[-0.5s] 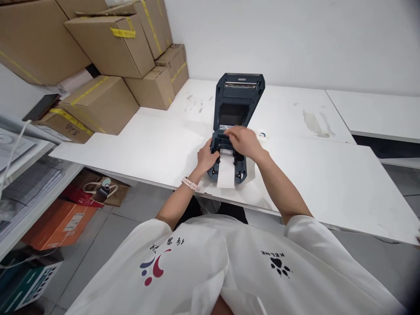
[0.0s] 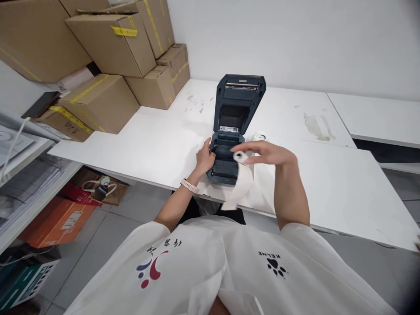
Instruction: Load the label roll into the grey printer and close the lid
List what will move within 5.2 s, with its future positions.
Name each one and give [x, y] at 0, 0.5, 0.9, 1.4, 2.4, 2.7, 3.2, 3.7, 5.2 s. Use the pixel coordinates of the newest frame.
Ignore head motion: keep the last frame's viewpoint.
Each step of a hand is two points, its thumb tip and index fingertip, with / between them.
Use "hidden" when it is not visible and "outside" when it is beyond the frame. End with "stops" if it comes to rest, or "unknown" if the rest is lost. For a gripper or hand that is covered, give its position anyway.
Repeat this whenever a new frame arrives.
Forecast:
grey label printer lid: [238, 101] [238, 101] [238, 101] [238, 101] [238, 101] [238, 101] [238, 102] [229, 153] [228, 154]
small white label roll with narrow strip: [241, 159] [273, 159] [256, 163] stops
large white label roll: [260, 138] [260, 138] [260, 138] [247, 143] [227, 151] [227, 151] [227, 151] hidden hidden
left hand: [211, 155]/[210, 138] [212, 155]/[211, 138] [212, 155]/[212, 139] [212, 155]/[212, 138] [213, 154]/[213, 140] [214, 153]/[213, 140] [221, 174]/[208, 159] [212, 156]/[206, 146] [207, 179]/[208, 184]
right hand: [244, 163]/[233, 154] [267, 164]/[267, 158] [268, 152]/[272, 135] unknown

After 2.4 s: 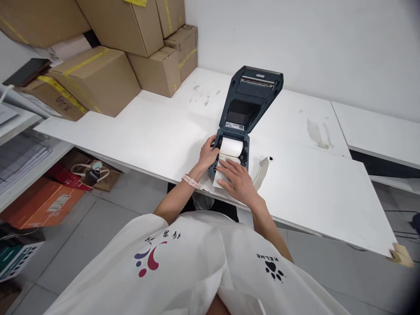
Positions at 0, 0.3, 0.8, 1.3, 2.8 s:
grey label printer lid: [251, 98] [251, 98] [250, 98] [234, 150] [232, 151]
left hand: [216, 150]/[218, 135] [218, 149]/[218, 135] [224, 171]/[210, 154] [218, 152]/[211, 140] [210, 175]/[209, 179]
right hand: [218, 180]/[216, 168] [215, 181]/[214, 169] [296, 74]/[280, 69] [243, 161]/[250, 150] [234, 159]/[254, 143]

